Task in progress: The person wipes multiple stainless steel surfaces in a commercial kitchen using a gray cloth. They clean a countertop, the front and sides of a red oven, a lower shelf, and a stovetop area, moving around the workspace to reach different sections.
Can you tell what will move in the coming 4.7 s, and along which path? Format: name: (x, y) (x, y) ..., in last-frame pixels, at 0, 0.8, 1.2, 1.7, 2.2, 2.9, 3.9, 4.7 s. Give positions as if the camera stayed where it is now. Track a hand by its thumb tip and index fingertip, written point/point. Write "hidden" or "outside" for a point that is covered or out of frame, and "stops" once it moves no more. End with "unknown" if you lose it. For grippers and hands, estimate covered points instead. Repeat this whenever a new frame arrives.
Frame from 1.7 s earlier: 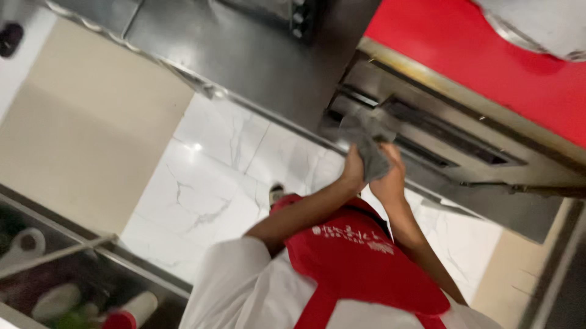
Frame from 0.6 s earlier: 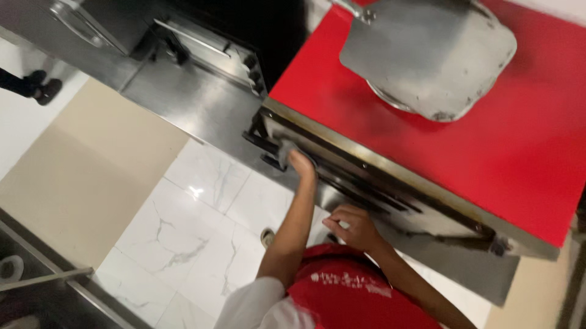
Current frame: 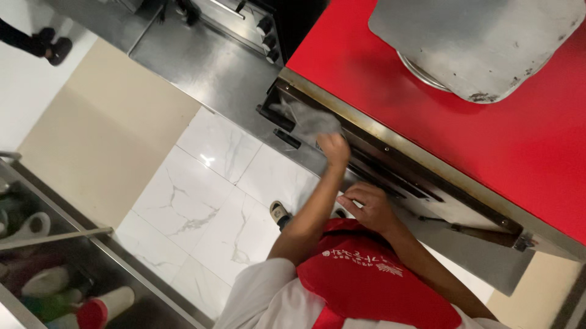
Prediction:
gray cloth: (311, 120) (335, 141) (336, 171) (308, 197) (362, 208) (337, 95) (249, 110) (251, 102)
left hand: (335, 131)/(335, 135) (345, 159)/(351, 144) (338, 189)/(345, 181) (302, 229)/(304, 221) (244, 219)/(246, 215) (275, 219)/(278, 205) (221, 153)/(231, 147) (195, 162)/(206, 156)
right hand: (341, 199)/(344, 199) (359, 206)/(358, 200) (341, 201)/(345, 181) (309, 211)/(309, 204) (362, 223)/(367, 220) (304, 117)/(314, 96) (210, 86)/(213, 81) (214, 182)/(217, 185)

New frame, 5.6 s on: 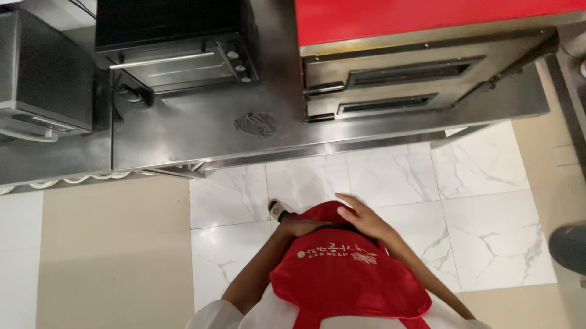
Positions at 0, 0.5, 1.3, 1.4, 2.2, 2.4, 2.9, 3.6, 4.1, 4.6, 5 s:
left hand: (332, 224)/(335, 224) (355, 215)/(356, 221) (378, 163)/(374, 165) (390, 152)/(389, 155) (577, 178)/outside (578, 202)/outside (431, 192)/(425, 193) (487, 131)/(484, 125) (476, 163)/(463, 159) (440, 200)/(427, 196) (370, 233)/(358, 228)
right hand: (341, 207)/(335, 199) (359, 224)/(363, 222) (380, 156)/(382, 148) (387, 152)/(398, 132) (585, 126)/(554, 127) (570, 132)/(562, 126) (458, 185)/(450, 186) (507, 120)/(503, 114) (489, 148)/(475, 144) (443, 200)/(430, 194) (372, 225)/(361, 218)

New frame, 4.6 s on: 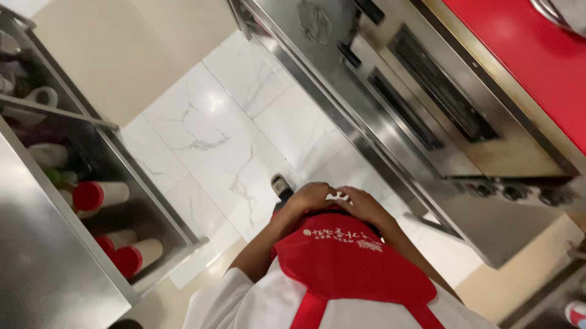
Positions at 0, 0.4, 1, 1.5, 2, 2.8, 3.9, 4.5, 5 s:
gray cloth: (315, 21) (315, 21) (315, 21) (287, 18) (163, 65) (79, 193) (95, 279) outside (118, 310)
left hand: (337, 203)/(336, 194) (269, 159)/(269, 152) (226, 76)/(227, 76) (235, 35)/(237, 33) (157, 66)/(149, 67) (76, 204)/(88, 204) (113, 285)/(108, 286) outside outside/(134, 322)
right hand: (337, 202)/(337, 193) (276, 156)/(278, 148) (286, 35)/(291, 29) (275, 17)/(275, 15) (165, 48)/(164, 54) (50, 190)/(54, 191) (100, 282)/(86, 290) outside (110, 325)/(110, 322)

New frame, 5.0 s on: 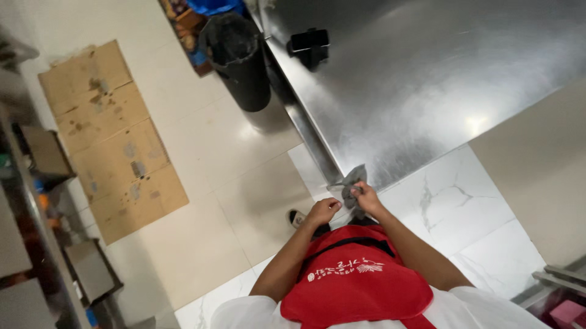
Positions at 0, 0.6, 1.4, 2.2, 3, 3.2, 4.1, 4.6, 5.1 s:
gray cloth: (353, 185) (378, 236) outside outside (567, 317) (579, 324) (459, 321) outside (224, 316)
left hand: (342, 201)/(341, 200) (360, 220)/(361, 215) outside/(511, 325) outside (567, 302)/(562, 297) (585, 310)/(581, 306) (437, 307)/(438, 297) outside (228, 323)/(218, 314)
right hand: (350, 186)/(351, 184) (382, 245)/(385, 244) outside outside (557, 296)/(544, 287) (571, 304)/(556, 295) (466, 318)/(448, 309) outside (221, 300)/(223, 297)

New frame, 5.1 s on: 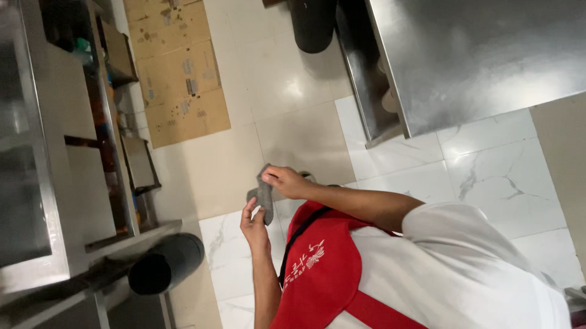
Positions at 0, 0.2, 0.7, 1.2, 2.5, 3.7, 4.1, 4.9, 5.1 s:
gray cloth: (263, 196) (234, 166) (193, 102) (142, 47) outside outside (136, 11) (133, 27) (115, 1)
left hand: (262, 209)/(254, 200) (236, 181)/(234, 175) (177, 105)/(187, 109) (127, 25)/(135, 20) outside outside (78, 8)/(96, 2) (87, 19)/(106, 14) (84, 8)/(103, 2)
right hand: (264, 179)/(265, 180) (228, 154)/(228, 156) (188, 82)/(189, 84) (151, 51)/(150, 56) outside outside (146, 3)/outside (142, 20)/(143, 12) (134, 7)/(136, 1)

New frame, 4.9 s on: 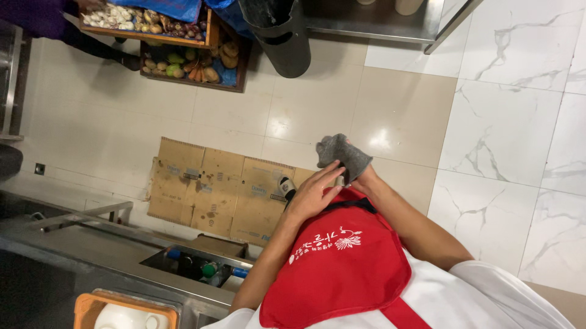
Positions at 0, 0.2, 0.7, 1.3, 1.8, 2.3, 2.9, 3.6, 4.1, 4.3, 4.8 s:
gray cloth: (342, 156) (320, 157) (291, 159) (308, 163) (436, 162) (464, 149) (524, 73) outside outside outside outside
left hand: (340, 188)/(343, 167) (329, 185)/(330, 163) (280, 178)/(286, 159) (306, 187)/(310, 159) (435, 178)/(444, 152) (480, 166)/(472, 128) (516, 68)/(525, 71) outside outside outside outside
right hand: (348, 140)/(327, 141) (330, 143)/(311, 144) (296, 147)/(282, 140) (315, 163)/(316, 151) (442, 178)/(421, 164) (492, 165)/(461, 149) (547, 78)/(536, 65) outside outside outside outside

